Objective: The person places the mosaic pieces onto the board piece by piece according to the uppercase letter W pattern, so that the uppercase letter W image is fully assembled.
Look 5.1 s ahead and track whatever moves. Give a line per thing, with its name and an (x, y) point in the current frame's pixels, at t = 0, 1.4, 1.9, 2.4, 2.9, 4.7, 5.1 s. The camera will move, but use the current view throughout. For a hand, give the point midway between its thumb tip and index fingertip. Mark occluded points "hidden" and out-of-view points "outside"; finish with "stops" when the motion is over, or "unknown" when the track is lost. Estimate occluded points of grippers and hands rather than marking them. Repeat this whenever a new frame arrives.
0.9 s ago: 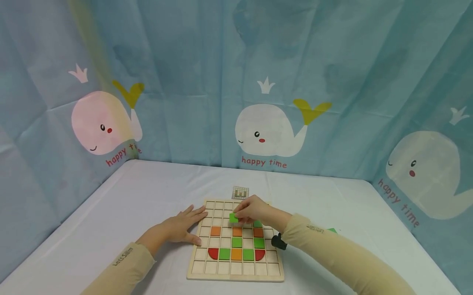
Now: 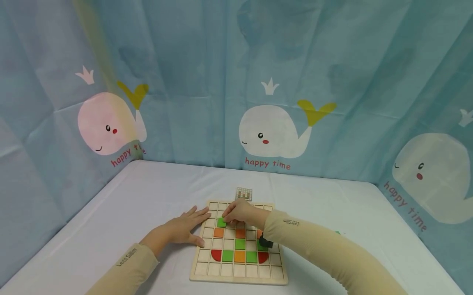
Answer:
green square tile: (338, 233) (338, 233) (338, 233) (338, 233) (338, 236) (313, 217) (292, 211)
right hand: (217, 221) (249, 209) (289, 213) (323, 228) (335, 241) (307, 219) (287, 210)

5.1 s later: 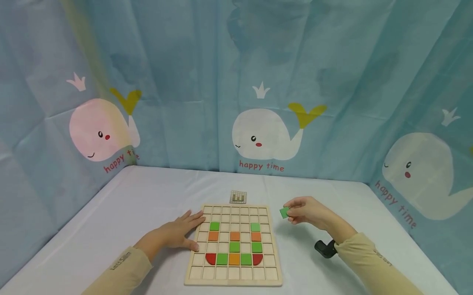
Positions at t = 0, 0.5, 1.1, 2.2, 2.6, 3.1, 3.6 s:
green square tile: (285, 212) (266, 212) (247, 214) (219, 241) (216, 244) (213, 245) hidden
right hand: (281, 211) (261, 210) (244, 214) (216, 240) (212, 243) (209, 242) unknown

